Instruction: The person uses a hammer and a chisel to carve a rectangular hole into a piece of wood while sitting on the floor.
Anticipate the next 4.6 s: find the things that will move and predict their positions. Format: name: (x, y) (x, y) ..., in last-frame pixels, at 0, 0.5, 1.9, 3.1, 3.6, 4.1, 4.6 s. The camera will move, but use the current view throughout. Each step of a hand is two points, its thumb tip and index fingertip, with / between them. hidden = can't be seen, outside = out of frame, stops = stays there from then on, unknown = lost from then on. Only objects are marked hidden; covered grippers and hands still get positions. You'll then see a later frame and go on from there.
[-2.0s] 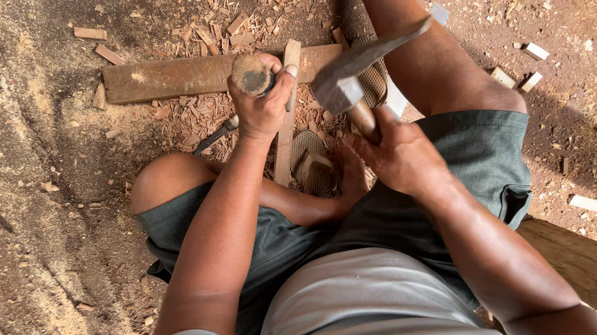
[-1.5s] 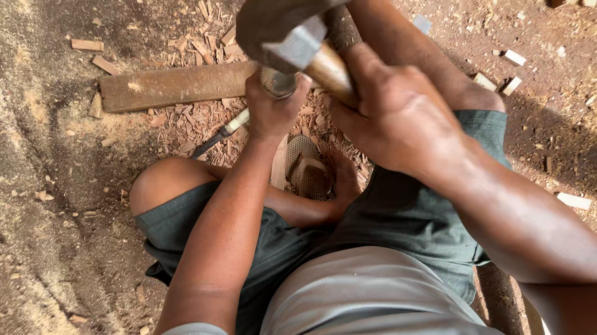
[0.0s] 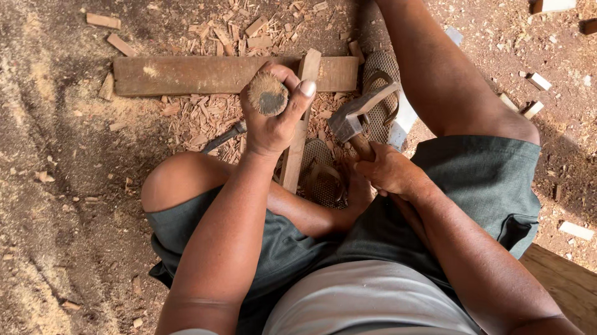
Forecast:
adze-style hammer with wooden handle: (353, 130) (349, 131) (366, 86) (351, 133) (358, 127) (343, 68) (399, 72)
chisel with green-wrapped wooden handle: (269, 96) (273, 102) hidden (287, 60) (296, 67) (298, 93) (322, 71)
left hand: (308, 86)/(296, 94) (306, 93)/(296, 97) (354, 82)/(362, 59) (320, 61)/(312, 77) (325, 70)/(318, 71) (336, 84)/(327, 76) (348, 95)/(333, 73)
right hand: (358, 166)/(365, 165) (353, 164)/(360, 164) (392, 131)/(410, 110) (355, 170)/(357, 167) (358, 165)/(360, 158) (374, 123)/(377, 77) (390, 146)/(400, 99)

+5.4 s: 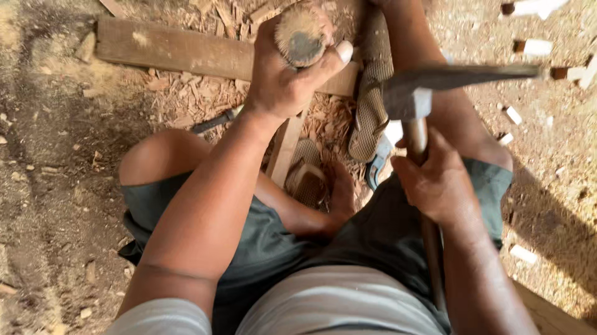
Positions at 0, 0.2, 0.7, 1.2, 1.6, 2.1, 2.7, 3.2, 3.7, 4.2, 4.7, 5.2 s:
adze-style hammer with wooden handle: (414, 110) (372, 143) (365, 144) (366, 142) (459, 104) (388, 86) (413, 101) (444, 128) (438, 91) (372, 88) (409, 82) (467, 95)
chisel with green-wrapped wooden handle: (303, 39) (289, 40) (317, 50) (343, 72) (349, 78) (343, 75) (337, 72) (332, 47) (346, 69) (326, 93) (339, 71) (346, 71)
left hand: (330, 54)/(322, 58) (319, 48)/(312, 55) (352, 64)/(339, 63) (368, 84)/(356, 77) (367, 89)/(361, 88) (371, 82)/(371, 82) (357, 83)/(347, 87) (357, 64)/(342, 68) (369, 90)/(358, 74) (366, 118)/(364, 82) (364, 93)/(354, 82) (374, 86)/(364, 83)
right hand: (397, 160)/(406, 150) (370, 179)/(374, 176) (363, 182)/(363, 177) (363, 178)/(364, 175) (430, 154)/(449, 132) (402, 137)/(420, 116) (414, 161)/(436, 148) (419, 175)/(438, 154) (414, 150)/(438, 128) (389, 137)/(404, 120) (408, 142)/(422, 136) (426, 140)/(440, 123)

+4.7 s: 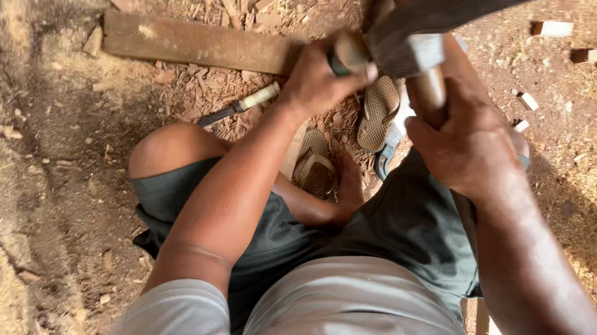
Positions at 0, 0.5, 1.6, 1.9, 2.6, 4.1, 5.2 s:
adze-style hammer with wooden handle: (422, 60) (485, 66) (425, 102) (411, 114) (419, 106) (460, 61) (442, 58)
chisel with green-wrapped wooden handle: (347, 54) (355, 52) (266, 14) (309, 19) (346, 47) (332, 27) (335, 36)
left hand: (374, 75)/(363, 64) (385, 65)/(374, 64) (310, 15)/(302, 17) (347, 32)/(329, 45) (375, 63)/(365, 55) (356, 45)/(344, 46) (363, 51)/(357, 27)
right hand: (421, 123)/(437, 116) (441, 118)/(456, 99) (413, 146)/(420, 136) (400, 161)/(404, 149) (402, 153)/(408, 140) (423, 117)/(441, 93) (414, 114)/(442, 94)

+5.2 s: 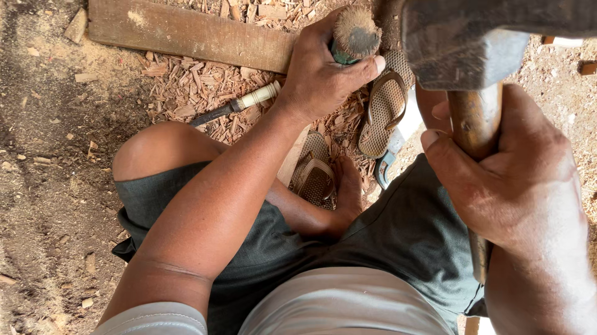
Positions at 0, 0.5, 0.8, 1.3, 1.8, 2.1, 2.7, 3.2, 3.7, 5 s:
adze-style hammer with wooden handle: (472, 79) (397, 76) (411, 83) (410, 82) (487, 87) (427, 86) (449, 139) (384, 141) (493, 206) (484, 192)
chisel with green-wrapped wooden handle: (354, 39) (349, 79) (357, 83) (360, 87) (392, 68) (358, 70) (334, 66) (328, 92) (320, 29) (397, 53)
left hand: (381, 59)/(378, 32) (390, 87)/(393, 57) (388, 91)/(388, 50) (388, 102)/(392, 79) (393, 101)/(390, 75) (381, 90)/(376, 74) (367, 78)/(346, 85) (348, 107)/(345, 105) (337, 42)/(336, 20) (413, 86)/(412, 45)
right hand: (435, 135)/(466, 117) (421, 122)/(433, 105) (420, 124)/(427, 100) (427, 141)/(436, 120) (462, 141)/(471, 132) (427, 146)/(433, 122) (423, 186)/(439, 165) (390, 172)/(408, 159) (467, 222)/(475, 219) (455, 219)/(461, 214)

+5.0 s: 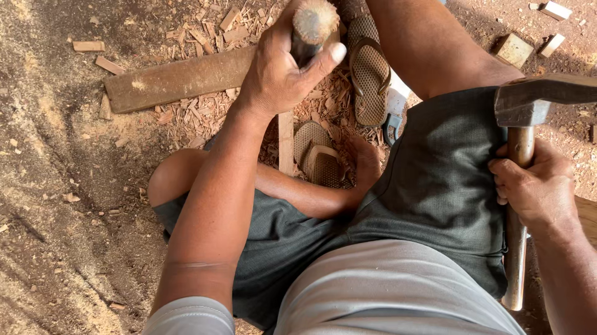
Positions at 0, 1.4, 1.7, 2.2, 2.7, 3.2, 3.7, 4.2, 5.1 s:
adze-style hammer with wooden handle: (521, 121) (516, 126) (509, 122) (450, 92) (533, 120) (525, 119) (522, 116) (511, 104) (556, 106)
chisel with green-wrapped wooden handle: (312, 33) (334, 45) (342, 60) (285, 16) (333, 23) (343, 34) (353, 46) (351, 61) (358, 55)
left hand: (342, 56)/(325, 15) (356, 63)/(343, 40) (358, 76)/(346, 54) (318, 52)/(311, 44) (356, 42)/(344, 4) (362, 55)/(353, 21) (365, 64)/(357, 44) (357, 73)/(355, 53) (379, 81)/(367, 53)
right hand: (493, 164)/(499, 156) (489, 169)/(495, 162) (481, 162)/(488, 150) (441, 139)/(455, 124) (501, 160)/(511, 152) (498, 159)/(508, 153) (497, 156)/(506, 150) (474, 139)/(489, 124) (523, 147)/(531, 146)

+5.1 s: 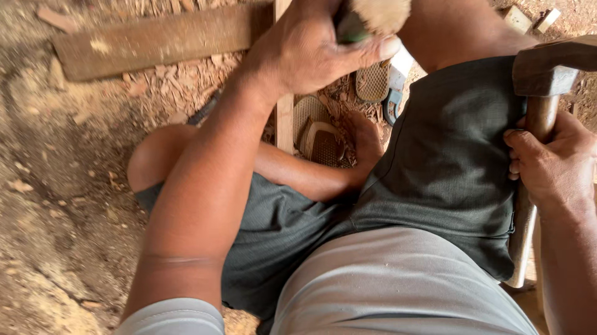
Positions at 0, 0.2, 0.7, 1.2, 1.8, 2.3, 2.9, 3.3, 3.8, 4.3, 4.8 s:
adze-style hammer with wooden handle: (544, 91) (547, 85) (551, 78) (547, 81) (515, 88) (511, 42) (506, 112) (516, 160) (524, 155) (534, 146) outside
chisel with green-wrapped wooden handle: (366, 19) (361, 20) (361, 18) (357, 15) (359, 14) (352, 13) outside outside (312, 1) (305, 8) (305, 21)
left hand: (388, 49)/(375, 16) (387, 46)/(363, 26) (381, 42)/(355, 27) (373, 34)/(356, 27) (370, 40)/(343, 25) (368, 38)/(350, 20) (355, 27)/(336, 17) (339, 33)/(323, 5) (332, 40)/(311, 25) (326, 48)/(304, 37) (327, 57)/(299, 45)
right hand: (510, 132)/(517, 131) (514, 128)/(521, 123) (519, 123)/(526, 122) (514, 126)/(523, 127) (482, 134)/(491, 120) (460, 93)/(475, 71) (449, 56)/(466, 44) (450, 57)/(472, 58) (430, 65)/(452, 51) (438, 73)/(449, 51) (460, 60)/(458, 23)

